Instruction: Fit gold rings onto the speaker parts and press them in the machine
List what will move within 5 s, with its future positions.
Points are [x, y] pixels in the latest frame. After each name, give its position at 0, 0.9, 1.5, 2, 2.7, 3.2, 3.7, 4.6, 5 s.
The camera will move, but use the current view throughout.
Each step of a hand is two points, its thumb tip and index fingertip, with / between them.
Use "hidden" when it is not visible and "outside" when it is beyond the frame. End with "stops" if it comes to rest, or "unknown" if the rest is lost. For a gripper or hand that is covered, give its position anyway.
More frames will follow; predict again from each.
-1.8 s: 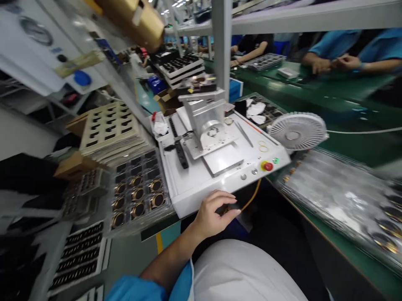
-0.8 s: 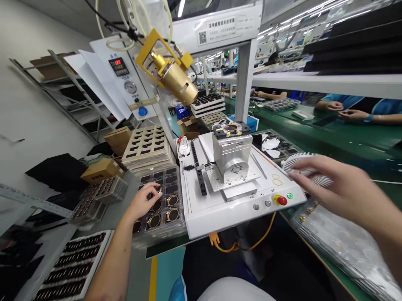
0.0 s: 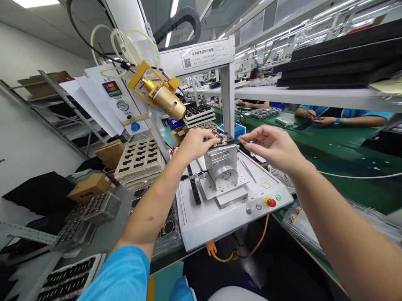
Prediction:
gold ring casing: [242, 141] [281, 221] [256, 252] [254, 256] [275, 279] [249, 268] [239, 261] [255, 270] [245, 248]
black round disc with flex cable: hidden hidden outside outside [290, 236] [251, 234] [239, 224] [260, 232] [263, 235]
left hand: [218, 141]/[216, 145] [244, 233]/[244, 229] [260, 258]/[255, 240] [258, 263]/[253, 246] outside/[273, 252] [249, 282]/[248, 238] [244, 280]/[236, 227] [259, 290]/[261, 248] [248, 262]/[244, 236]
right hand: [242, 147]/[246, 142] [275, 225]/[272, 204] [291, 251]/[292, 235] [400, 231]/outside [289, 238]/[281, 226] [257, 241]/[253, 245] [245, 191]/[252, 191] [254, 236]/[253, 235] [255, 240]/[261, 244]

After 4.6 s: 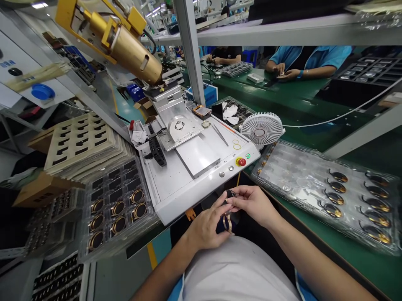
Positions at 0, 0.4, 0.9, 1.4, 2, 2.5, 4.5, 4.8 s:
gold ring casing: [227, 223] [218, 210] [219, 212] [220, 214] [218, 215] [211, 207] hidden hidden
gold ring casing: [136, 196] [136, 196] [136, 196] [136, 196] [136, 196] [136, 196] [136, 196] [128, 201]
black round disc with flex cable: [229, 196] [231, 200] [221, 210] [225, 211] [219, 213] [209, 209] hidden hidden
left hand: [231, 236]/[232, 205] [221, 222]/[216, 200] [222, 228]/[215, 202] [223, 229]/[214, 204] [222, 228]/[213, 205] [216, 217]/[204, 190] [139, 205]/[135, 209] [132, 203]/[128, 212]
right hand: [225, 199]/[225, 197] [226, 202]/[232, 202] [220, 214]/[230, 208] [218, 215]/[226, 204] [212, 213]/[225, 217] [215, 155]/[223, 159] unknown

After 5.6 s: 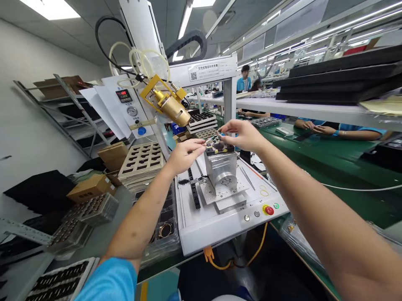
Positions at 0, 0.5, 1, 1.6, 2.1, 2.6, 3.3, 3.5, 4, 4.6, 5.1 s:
gold ring casing: [220, 135] [282, 194] [274, 227] [258, 258] [258, 263] [256, 262] [253, 273] [248, 268] [240, 255] [248, 271] [255, 277]
gold ring casing: [205, 143] [221, 147] [216, 140] stops
black round disc with flex cable: outside outside outside outside outside [346, 257] [260, 246] [254, 247] [243, 233] [242, 234] [257, 240]
left hand: [206, 149]/[209, 149] [222, 150]/[225, 151] [225, 177]/[224, 159] [254, 264]/[253, 247] [259, 269]/[254, 249] [257, 271]/[252, 253] [250, 289]/[253, 243] [246, 280]/[250, 244] [240, 266]/[241, 235] [257, 296]/[241, 237] outside/[256, 249]
right hand: [221, 140]/[223, 136] [284, 200]/[284, 194] [271, 227]/[273, 204] [252, 279]/[256, 237] [378, 247]/[398, 259] unknown

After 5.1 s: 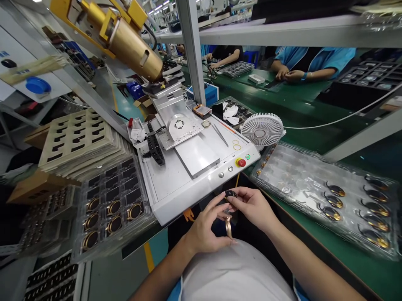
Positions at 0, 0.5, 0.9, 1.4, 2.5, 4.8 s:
gold ring casing: [229, 227] [217, 215] [218, 215] [219, 216] [207, 202] hidden
gold ring casing: [134, 212] [134, 212] [134, 212] [134, 212] [134, 212] [122, 221]
black round disc with flex cable: [230, 195] [232, 205] [219, 215] [220, 216] [208, 203] hidden
left hand: [237, 249]/[229, 205] [222, 229]/[217, 204] [223, 233]/[215, 203] [223, 232]/[213, 205] [211, 212]/[206, 193] [131, 218]/[125, 230]
right hand: [226, 198]/[225, 198] [228, 205]/[233, 206] [217, 217]/[229, 211] [218, 216]/[228, 208] [211, 166]/[220, 169] unknown

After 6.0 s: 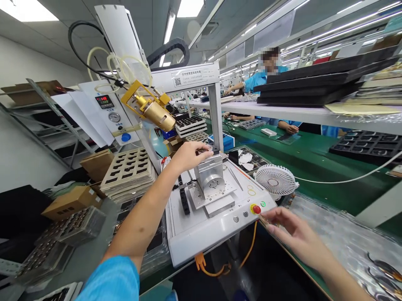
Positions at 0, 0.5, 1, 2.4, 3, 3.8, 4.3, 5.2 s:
gold ring casing: [264, 220] [265, 226] [266, 232] [248, 274] [245, 287] [223, 274] [249, 285] [234, 257]
black round disc with flex cable: [385, 267] [385, 267] [385, 267] [348, 251] [251, 251] [223, 236] [245, 236] [248, 257]
left hand: [212, 153]/[210, 153] [211, 168]/[210, 149] [234, 253]/[236, 244] [253, 285]/[250, 262] outside/[245, 247] [229, 287]/[221, 239] outside/[245, 246] [235, 271]/[231, 245]
right hand: [265, 222]/[263, 218] [261, 226]/[262, 206] [259, 237]/[255, 214] [347, 249]/[340, 236] [255, 249]/[245, 249] [235, 206]/[239, 201] [243, 234]/[240, 236] [243, 253]/[249, 261]

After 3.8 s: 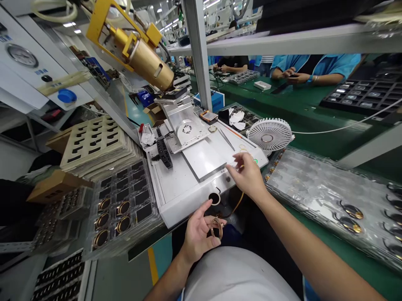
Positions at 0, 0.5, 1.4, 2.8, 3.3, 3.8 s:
gold ring casing: [215, 229] [240, 232] [226, 214] [229, 221] [218, 210] [220, 208]
black round disc with flex cable: [214, 198] [237, 195] [240, 214] [230, 220] [219, 211] [219, 208]
left hand: [221, 242]/[212, 200] [244, 247]/[236, 204] [227, 227]/[223, 205] [233, 237]/[224, 212] [225, 222]/[215, 197] [228, 219]/[214, 193]
right hand: [226, 168]/[230, 162] [235, 194]/[231, 196] [235, 212]/[240, 216] [223, 218]/[235, 224] [220, 156]/[230, 163] [220, 206]/[230, 210]

